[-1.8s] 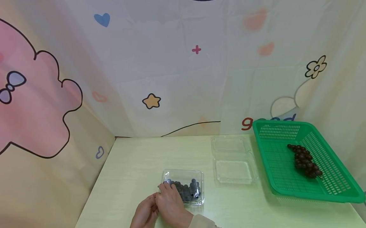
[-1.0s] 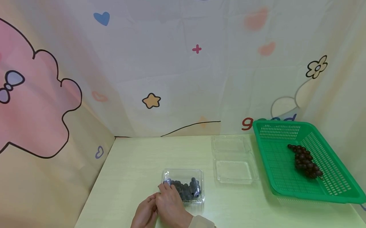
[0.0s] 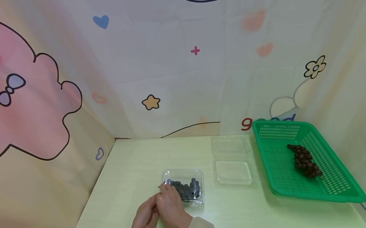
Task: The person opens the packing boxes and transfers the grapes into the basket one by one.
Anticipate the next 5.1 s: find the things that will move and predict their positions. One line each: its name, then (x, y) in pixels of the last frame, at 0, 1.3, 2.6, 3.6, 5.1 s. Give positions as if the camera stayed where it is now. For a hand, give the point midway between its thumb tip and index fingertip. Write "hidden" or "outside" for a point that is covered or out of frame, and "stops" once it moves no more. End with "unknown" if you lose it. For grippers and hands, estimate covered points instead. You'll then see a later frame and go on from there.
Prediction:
right hand: (165, 192) (166, 188) (168, 185) (181, 184) (193, 183)

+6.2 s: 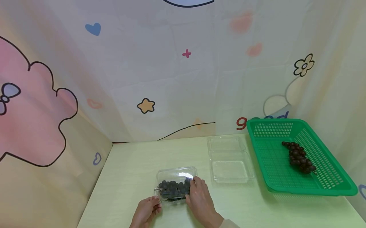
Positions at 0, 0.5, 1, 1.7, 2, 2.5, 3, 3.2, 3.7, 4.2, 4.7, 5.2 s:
clear plastic clamshell box: (177, 186) (177, 186) (177, 186) (176, 185) (176, 185) (176, 185) (176, 185) (176, 185) (176, 184) (176, 181) stops
right hand: (192, 184) (193, 183) (196, 180) (194, 178) (195, 177) (195, 174) (194, 170) (194, 168) (194, 160) (193, 153) stops

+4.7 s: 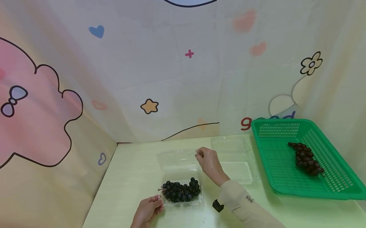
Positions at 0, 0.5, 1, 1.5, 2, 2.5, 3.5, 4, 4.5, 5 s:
right hand: (197, 151) (198, 152) (199, 154) (199, 157) (199, 159) (199, 161) (200, 173) stops

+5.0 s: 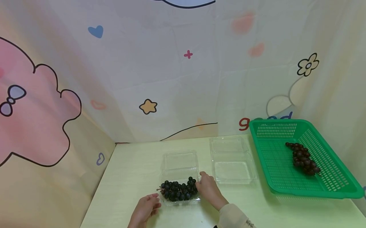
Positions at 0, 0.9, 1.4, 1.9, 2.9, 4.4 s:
left hand: (162, 191) (157, 178) (158, 171) (162, 172) (164, 175) (164, 176)
right hand: (200, 173) (200, 173) (200, 173) (200, 173) (200, 173) (193, 172)

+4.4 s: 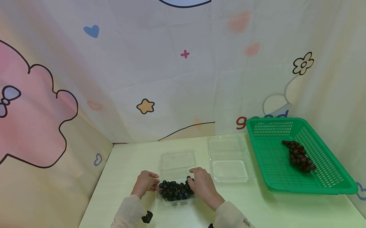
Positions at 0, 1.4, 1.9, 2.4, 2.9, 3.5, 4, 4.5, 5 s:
right hand: (191, 171) (166, 177) (162, 180) (161, 183) (161, 183) (163, 186) (163, 185) (169, 181) (173, 175)

